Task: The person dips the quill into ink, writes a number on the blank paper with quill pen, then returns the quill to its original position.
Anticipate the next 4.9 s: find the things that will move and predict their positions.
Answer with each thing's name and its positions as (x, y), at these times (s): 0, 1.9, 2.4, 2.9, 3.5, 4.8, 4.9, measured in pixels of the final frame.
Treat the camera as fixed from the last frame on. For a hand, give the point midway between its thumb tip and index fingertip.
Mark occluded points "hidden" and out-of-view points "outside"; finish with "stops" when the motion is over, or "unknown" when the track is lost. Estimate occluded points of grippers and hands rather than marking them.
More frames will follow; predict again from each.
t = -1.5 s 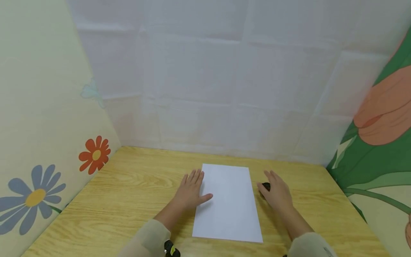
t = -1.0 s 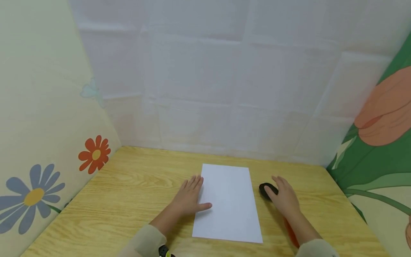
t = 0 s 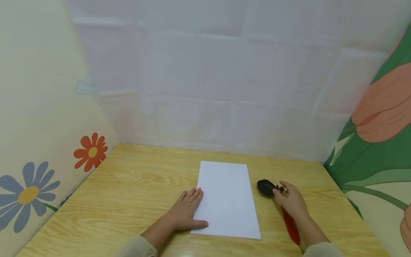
red feather quill pen: (288, 218) (288, 214) (286, 212) (281, 212) (279, 207) (278, 191) (283, 189)
right hand: (270, 186) (275, 192) (274, 189) (272, 188) (275, 183) stops

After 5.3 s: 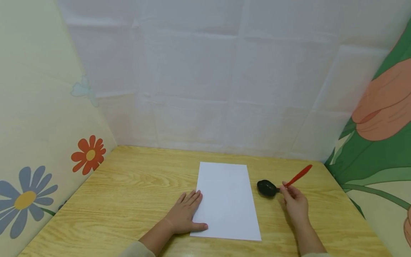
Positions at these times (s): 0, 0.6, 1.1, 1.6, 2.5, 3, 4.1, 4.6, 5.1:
red feather quill pen: (296, 178) (303, 190) (304, 195) (300, 189) (293, 186) (292, 186) (280, 185) (268, 180) (261, 177)
right hand: (275, 185) (272, 188) (271, 187) (266, 185) (263, 185) (263, 186) (248, 181) (238, 178) (234, 175)

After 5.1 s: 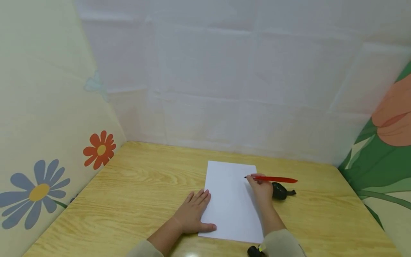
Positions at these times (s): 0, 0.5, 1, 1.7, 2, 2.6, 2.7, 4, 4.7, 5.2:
red feather quill pen: (271, 179) (267, 176) (263, 173) (260, 170) (260, 170) (259, 170) (259, 170) (258, 170) stops
right hand: (243, 176) (240, 174) (238, 173) (235, 173) (235, 173) (235, 173) (235, 173) (233, 173) stops

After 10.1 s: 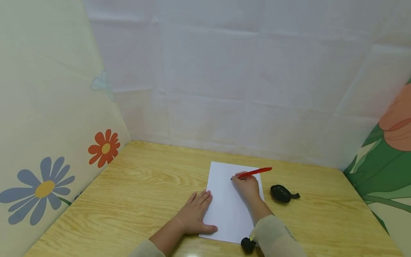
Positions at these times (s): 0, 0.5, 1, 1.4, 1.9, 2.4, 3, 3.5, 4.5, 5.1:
right hand: (227, 177) (226, 178) (225, 178) (225, 179) (224, 179) (223, 180) (222, 181) (222, 182) stops

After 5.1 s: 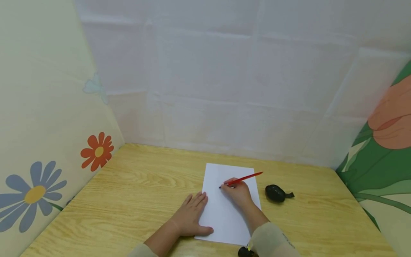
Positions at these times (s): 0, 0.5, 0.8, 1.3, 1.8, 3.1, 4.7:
right hand: (215, 185) (215, 186) (215, 187) (215, 188) (215, 189) (214, 192) (214, 196)

